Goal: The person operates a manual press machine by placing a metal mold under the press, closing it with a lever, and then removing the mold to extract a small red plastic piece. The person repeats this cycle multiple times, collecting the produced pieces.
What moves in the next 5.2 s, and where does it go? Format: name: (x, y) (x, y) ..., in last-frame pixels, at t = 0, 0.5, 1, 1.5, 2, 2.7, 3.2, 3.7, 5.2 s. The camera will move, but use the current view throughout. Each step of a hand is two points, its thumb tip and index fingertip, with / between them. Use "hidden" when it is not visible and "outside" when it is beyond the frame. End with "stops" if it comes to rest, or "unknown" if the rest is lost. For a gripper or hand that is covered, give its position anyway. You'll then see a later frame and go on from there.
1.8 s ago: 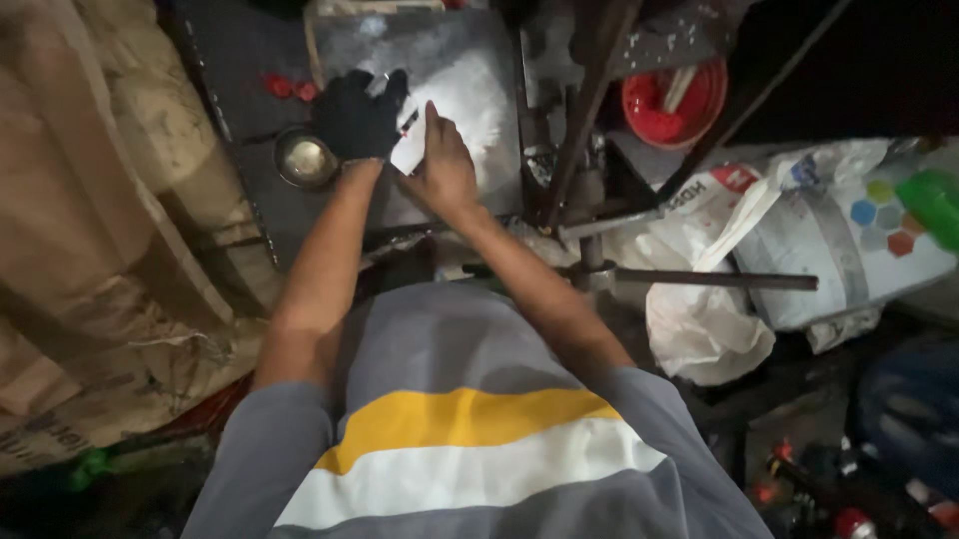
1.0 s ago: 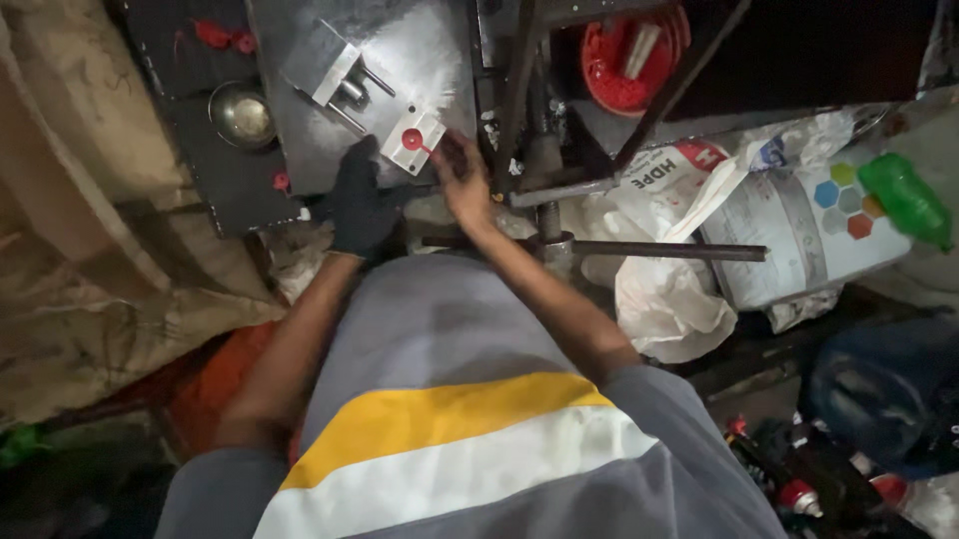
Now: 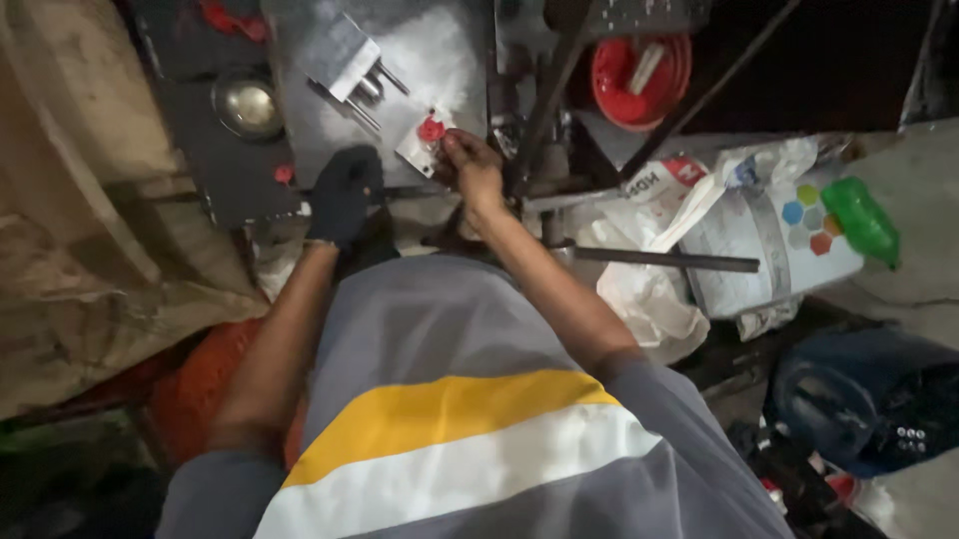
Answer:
metal mold half with guide pins: (346, 61) (346, 61) (377, 73) (391, 67) (423, 78) (474, 41) outside hidden hidden
metal mold cavity block: (427, 144) (417, 148) (447, 147) (416, 103) (445, 118) (490, 78) (538, 26) hidden hidden
left hand: (377, 177)/(371, 154) (321, 108)/(310, 86) (375, 53)/(363, 20) (407, 73)/(381, 16) (437, 128)/(422, 49) (489, 115)/(449, 21) (539, 54)/outside (554, 48)/(545, 2) (471, 261)/(451, 255)
right hand: (446, 134)/(441, 129) (416, 110)/(429, 83) (430, 179)/(478, 119) (387, 128)/(445, 53) (585, 169)/(598, 155) (601, 151)/(610, 137) (599, 142)/(604, 132) (589, 144)/(595, 138) (782, 261)/(762, 258)

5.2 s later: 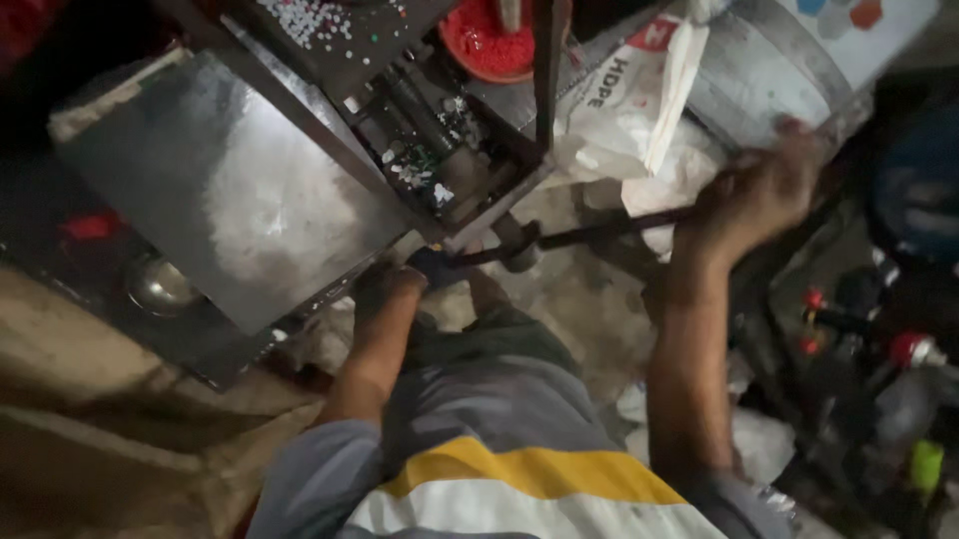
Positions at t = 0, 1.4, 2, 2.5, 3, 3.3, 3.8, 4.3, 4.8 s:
metal T-bar screw handle: (517, 246) (543, 244) stops
left hand: (464, 270)/(446, 271) (423, 150)/(438, 153) (433, 156)/(446, 159) (438, 159)/(449, 167) (442, 158)/(455, 167) (441, 161)/(449, 159) (430, 150)/(443, 164) (416, 142)/(431, 158) (456, 302)/(431, 282)
right hand: (780, 141)/(755, 142) outside outside outside outside outside outside outside outside

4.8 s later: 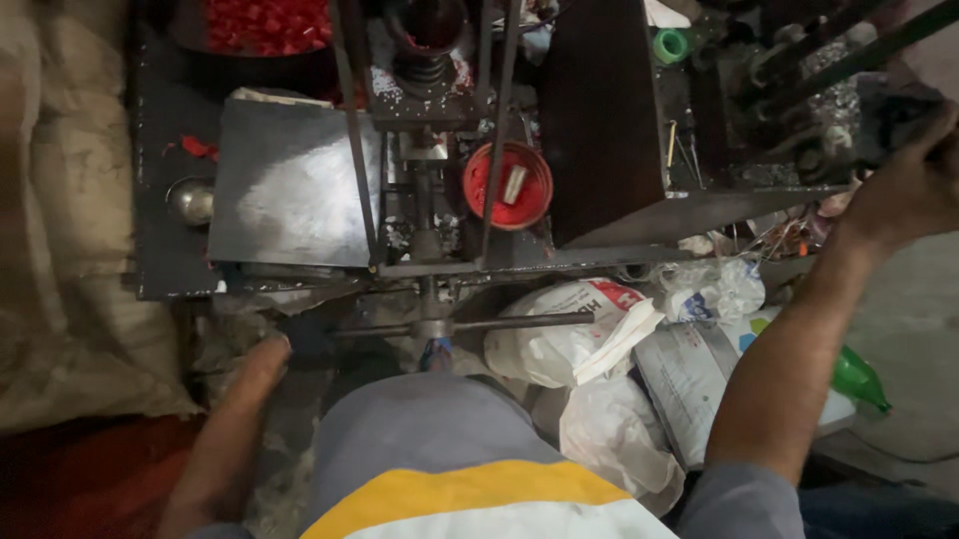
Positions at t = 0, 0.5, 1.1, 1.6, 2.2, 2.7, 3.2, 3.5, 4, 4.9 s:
metal mold half with guide pins: (423, 139) (423, 139) hidden hidden hidden hidden hidden (288, 140) (251, 146) (269, 171)
metal mold cavity block: (423, 153) (423, 153) hidden hidden hidden hidden (344, 154) (295, 155) (254, 154) (257, 175)
metal T-bar screw handle: (433, 326) (444, 328) (451, 329) (444, 341) (408, 313) stops
left hand: (350, 332)/(345, 308) (346, 325)/(339, 314) (388, 333)/(388, 331) (266, 229)/(262, 212) (260, 218)/(200, 182) (368, 183)/(362, 153) (342, 184)/(333, 147) (302, 188)/(269, 132) (285, 200)/(224, 143) (252, 168)/(254, 173)
right hand: (938, 125)/(924, 130) (674, 274)/(661, 271) (569, 334)/(545, 341) (302, 317)/(312, 321) (373, 196)/(376, 201) (440, 165)/(444, 167) (419, 157)/(425, 153) (424, 154)/(430, 142) (487, 151)/(504, 154) (249, 202)/(284, 142)

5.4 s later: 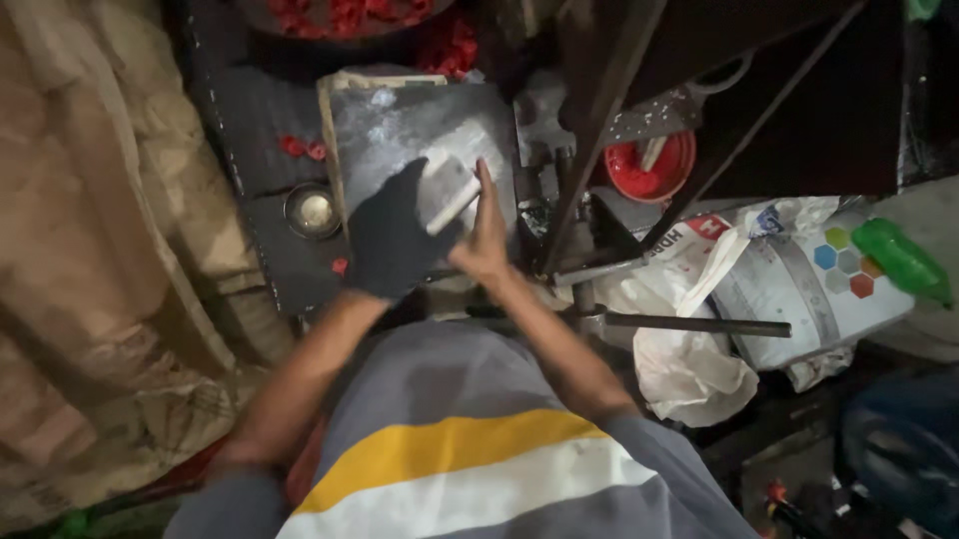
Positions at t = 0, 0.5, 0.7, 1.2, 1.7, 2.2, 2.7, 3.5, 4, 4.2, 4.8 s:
metal mold half with guide pins: (441, 189) (435, 211) (440, 214) (412, 192) (404, 180) (378, 175) (378, 175) (378, 175) (378, 175) (390, 179) (407, 175)
metal mold cavity block: (457, 208) (451, 227) (456, 231) (438, 224) (433, 217) (463, 240) (444, 240) (441, 242) (439, 239) (453, 242) (439, 211)
small red plastic piece: hidden hidden hidden hidden hidden (461, 238) (443, 237) (441, 214) hidden hidden hidden
left hand: (449, 219)/(418, 171) (457, 226)/(421, 182) (458, 235)/(422, 189) (422, 207)/(410, 165) (410, 147)/(385, 150) (384, 228)/(378, 205) (443, 263)/(420, 231) (400, 268)/(398, 249) (351, 192)/(339, 174) (387, 159)/(376, 134) (404, 158)/(399, 135)
right hand: (435, 233)/(480, 167) (449, 231)/(465, 180) (435, 244)/(470, 188) (427, 252)/(466, 184) (426, 248)/(454, 189) (455, 266)/(486, 215) (463, 246)/(464, 235) (458, 212)/(457, 210) (438, 233)/(453, 200) (440, 269)/(478, 217) (416, 229)/(459, 173)

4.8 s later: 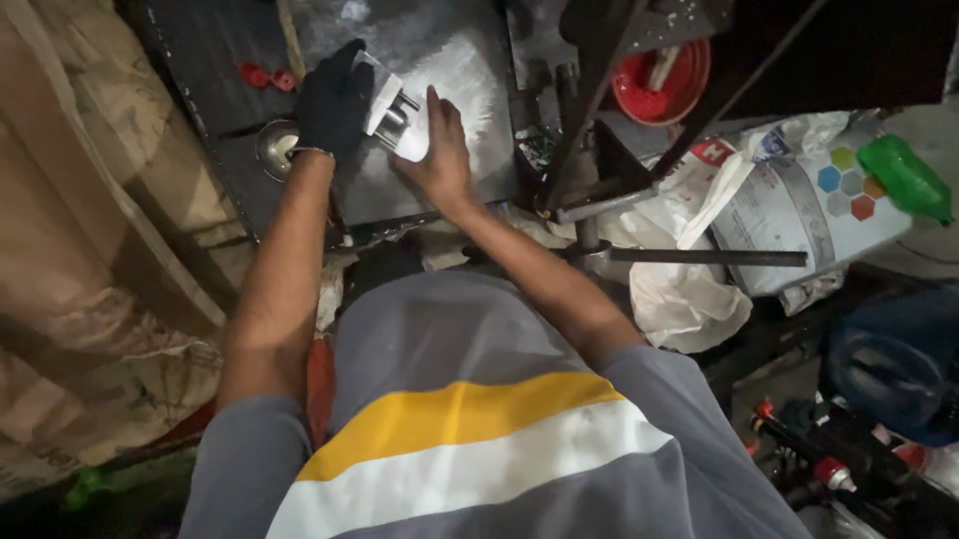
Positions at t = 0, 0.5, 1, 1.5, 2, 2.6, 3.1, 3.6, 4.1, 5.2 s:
metal mold half with guide pins: (375, 94) (368, 80) (423, 123) (469, 31) outside (544, 17) (582, 41) stops
metal mold cavity block: (415, 135) (393, 114) (445, 155) (487, 66) (512, 24) (548, 39) (578, 52) stops
metal T-bar screw handle: (592, 255) (592, 255) (592, 255) (592, 255) (592, 255) (592, 255) (566, 253) (549, 248) (557, 241) (592, 251)
left hand: (367, 71)/(359, 42) (422, 125)/(351, 36) (454, 178)/(395, 96) (488, 101)/(441, 15) (513, 48)/outside (513, 64)/(512, 34) (434, 202)/(435, 191) (488, 257)/(476, 235) (456, 287)/(441, 269) (553, 127)/(559, 129)
right hand: (392, 158)/(434, 86) (486, 183)/(497, 157) (596, 155)/(611, 133) (598, 150)/(606, 131) (582, 140)/(587, 122) (603, 154)/(608, 149) (583, 221)/(576, 212) (662, 240)/(652, 233) (715, 171)/(728, 192) outside

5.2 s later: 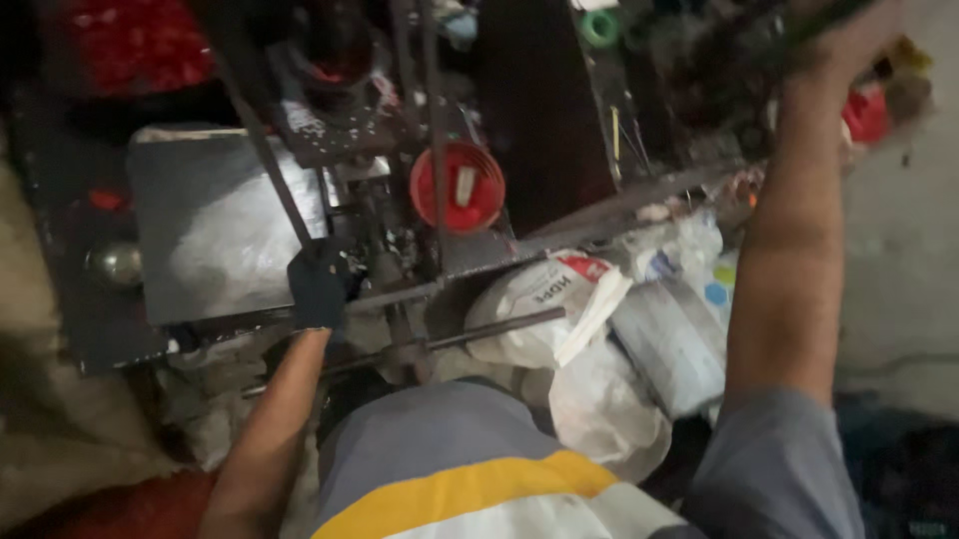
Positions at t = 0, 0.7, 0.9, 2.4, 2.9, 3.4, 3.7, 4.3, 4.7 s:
metal T-bar screw handle: (408, 353) (408, 353) (408, 353) (408, 353) (408, 353) (411, 363) (440, 359) (439, 363) (418, 362)
long dark press lever: (817, 22) (800, 38) (797, 38) outside (797, 19) hidden hidden hidden hidden
left hand: (335, 242)/(347, 243) (343, 254)/(353, 252) (345, 252)/(354, 260) (341, 235)/(349, 251) (329, 345)/(324, 318) (316, 396)/(309, 371) (329, 394)/(322, 386) (351, 377)/(353, 377) (224, 299)/(234, 296)
right hand: outside outside outside outside (867, 77)/(853, 82) (776, 180)/(798, 163) (611, 285)/(594, 298) (287, 456)/(290, 450) (263, 381)/(284, 379)

